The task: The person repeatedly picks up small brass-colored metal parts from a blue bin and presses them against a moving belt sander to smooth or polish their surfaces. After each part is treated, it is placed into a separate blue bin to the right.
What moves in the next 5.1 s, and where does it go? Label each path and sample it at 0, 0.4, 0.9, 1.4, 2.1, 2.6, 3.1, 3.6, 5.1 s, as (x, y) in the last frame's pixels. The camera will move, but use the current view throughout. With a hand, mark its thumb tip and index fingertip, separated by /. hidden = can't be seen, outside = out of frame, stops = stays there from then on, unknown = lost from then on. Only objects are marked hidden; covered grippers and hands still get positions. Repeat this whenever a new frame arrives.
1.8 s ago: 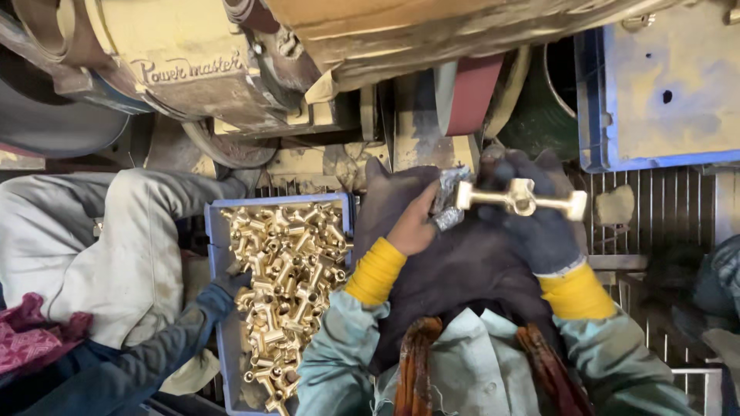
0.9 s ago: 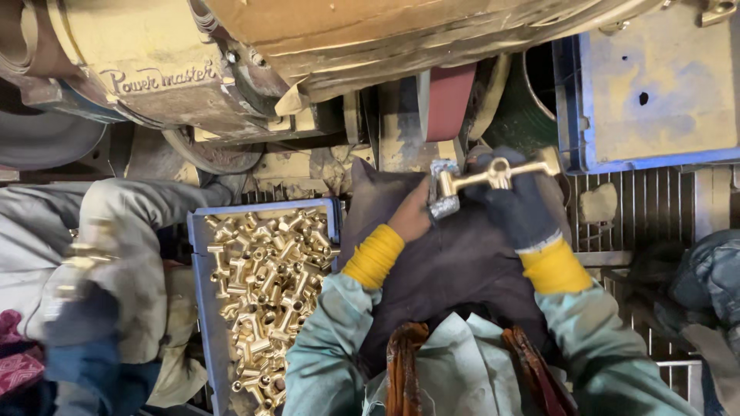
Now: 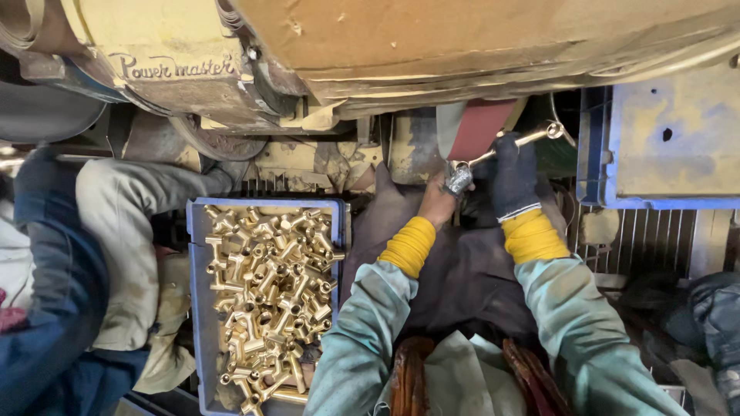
brass faucet body with T-shaped ends: (506, 148) (500, 161) (507, 251) (490, 248) hidden hidden hidden hidden hidden
brass faucet body with T-shaped ends: hidden hidden hidden hidden hidden hidden hidden (649, 86) (455, 201)
left hand: (466, 174)/(469, 180) (457, 173)/(459, 175) (444, 254)/(449, 216) (441, 277)/(446, 241) (283, 321)/(295, 307) (354, 230)/(374, 223) (385, 210)/(398, 215) (387, 202)/(398, 205) (446, 174)/(450, 160)
right hand: (504, 136)/(490, 140) (504, 150)/(489, 148) (479, 270)/(508, 212) (473, 263)/(476, 236) (455, 266)/(446, 242) (462, 264)/(460, 238) (641, 17)/(656, 12) (643, 102)/(639, 110) (436, 214)/(450, 179)

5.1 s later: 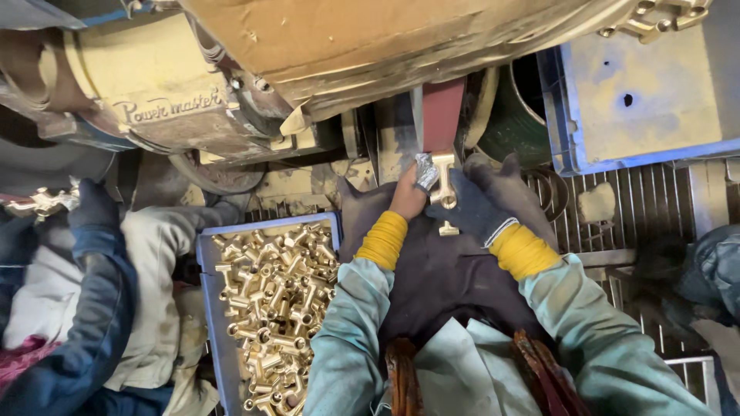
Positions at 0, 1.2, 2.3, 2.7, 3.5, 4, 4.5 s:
brass faucet body with T-shaped ends: (446, 196) (444, 207) (469, 246) (450, 205) (443, 185) (444, 208) (444, 198)
left hand: (434, 173)/(436, 160) (430, 186)/(429, 174) (453, 232)/(450, 204) (439, 190)/(440, 166) (427, 176)/(433, 159) (430, 183)/(430, 171) (427, 177)/(430, 162)
right hand: (430, 212)/(438, 177) (428, 221)/(428, 189) (461, 253)/(465, 213) (446, 207)/(440, 188) (431, 192)/(436, 171) (432, 219)/(436, 189) (432, 209)/(435, 185)

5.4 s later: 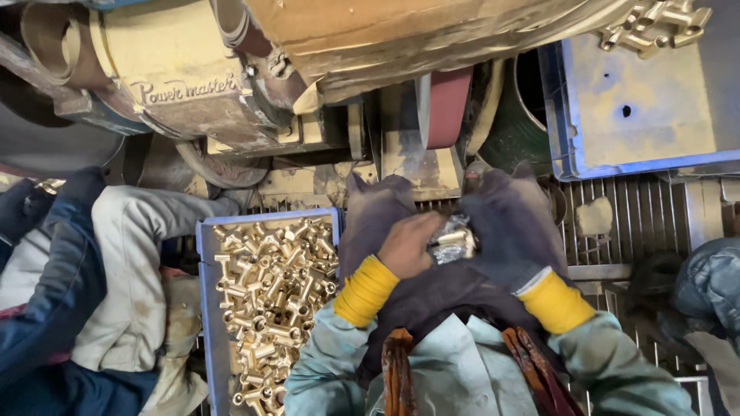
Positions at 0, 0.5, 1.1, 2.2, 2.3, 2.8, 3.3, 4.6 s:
brass faucet body with T-shaped ends: (456, 243) (445, 199) (445, 188) (442, 200) (450, 204) (462, 240) (445, 203) (438, 187)
left hand: (429, 248)/(442, 218) (435, 177)/(436, 161) (428, 177)/(435, 163) (429, 178)/(428, 162) (432, 183)/(431, 173) (458, 223)/(455, 198) (434, 181)/(435, 169) (423, 174)/(430, 170)
right hand: (458, 243)/(456, 215) (428, 210)/(433, 180) (431, 189)/(427, 192) (427, 210)/(432, 183) (438, 219)/(443, 186) (456, 260)/(453, 223) (431, 216)/(436, 188) (427, 181)/(423, 169)

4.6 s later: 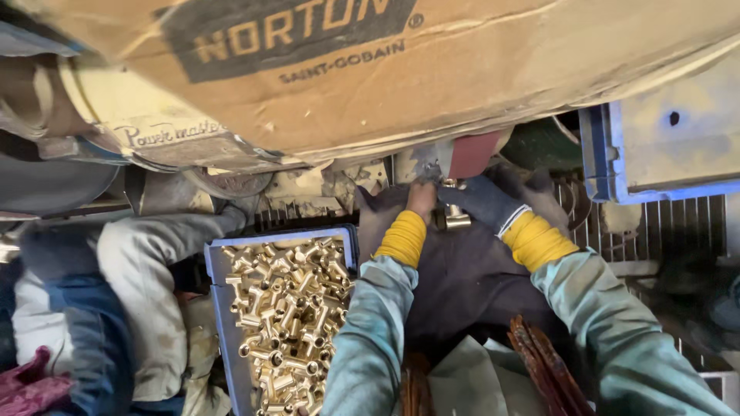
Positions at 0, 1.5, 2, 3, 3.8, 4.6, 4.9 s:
brass faucet body with T-shaped ends: (453, 194) (506, 154) (500, 143) (517, 219) (525, 216) (504, 147) (501, 160)
left hand: (437, 178)/(444, 172) (465, 191)/(461, 173) (467, 185)/(470, 183) (451, 232)/(453, 197) (469, 236)/(460, 199) (469, 184)/(472, 186) (462, 181)/(464, 183)
right hand: (443, 193)/(437, 178) (507, 160)/(502, 142) (490, 140)/(479, 133) (497, 234)/(508, 198) (491, 231)/(500, 202) (498, 144)/(484, 144) (481, 174)/(488, 156)

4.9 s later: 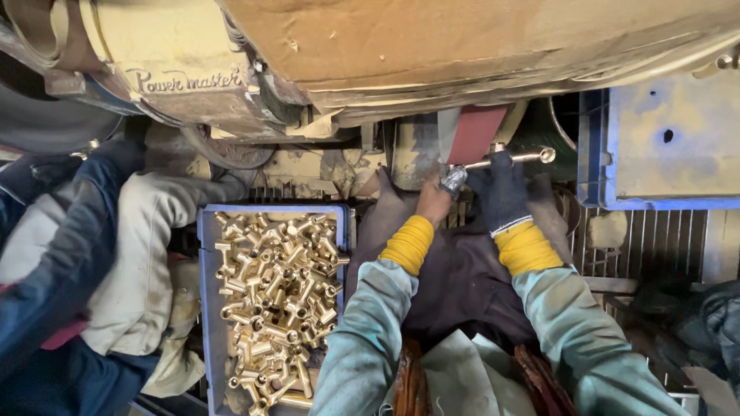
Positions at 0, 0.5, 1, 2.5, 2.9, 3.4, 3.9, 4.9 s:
brass faucet body with T-shaped ends: (499, 159) (498, 172) (525, 233) (501, 229) (484, 181) (485, 162) (482, 165) (491, 165)
left hand: (459, 177)/(461, 179) (455, 183)/(457, 177) (457, 244)/(456, 204) (453, 236)/(446, 202) (430, 168)/(428, 149) (429, 159)/(424, 138) (428, 165)/(432, 147) (439, 166)/(441, 150)
right hand: (479, 169)/(487, 153) (468, 188)/(475, 172) (515, 260)/(519, 198) (543, 240)/(547, 210) (515, 185)/(514, 174) (517, 156)/(512, 156) (513, 157)/(508, 167) (519, 148)/(517, 162)

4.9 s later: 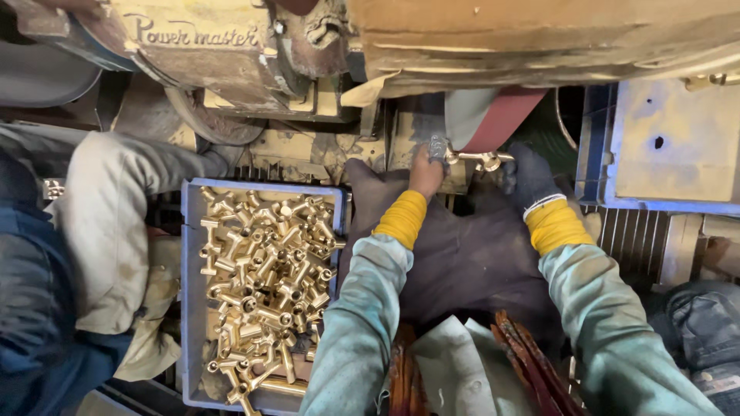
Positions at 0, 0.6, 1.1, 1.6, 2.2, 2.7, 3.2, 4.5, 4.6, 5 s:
brass faucet body with T-shaped ends: (488, 159) (488, 162) (495, 159) (511, 232) (540, 232) (513, 237) (524, 247) (503, 306) (498, 311) (518, 258)
left hand: (436, 157)/(439, 142) (431, 160)/(432, 135) (442, 160)/(449, 147) (434, 209)/(444, 190) (457, 255)/(475, 225) (453, 249)/(449, 221) (473, 275)/(465, 239) (465, 289)/(478, 227) (457, 294)/(479, 244) (457, 255)/(459, 222)
right hand: (516, 145)/(514, 159) (523, 154)/(516, 150) (518, 146)/(515, 159) (555, 246)/(568, 221) (569, 214)/(568, 193) (542, 221)/(513, 210) (546, 269)/(538, 229) (498, 283)/(473, 247) (496, 287)/(472, 249) (518, 272)/(520, 223)

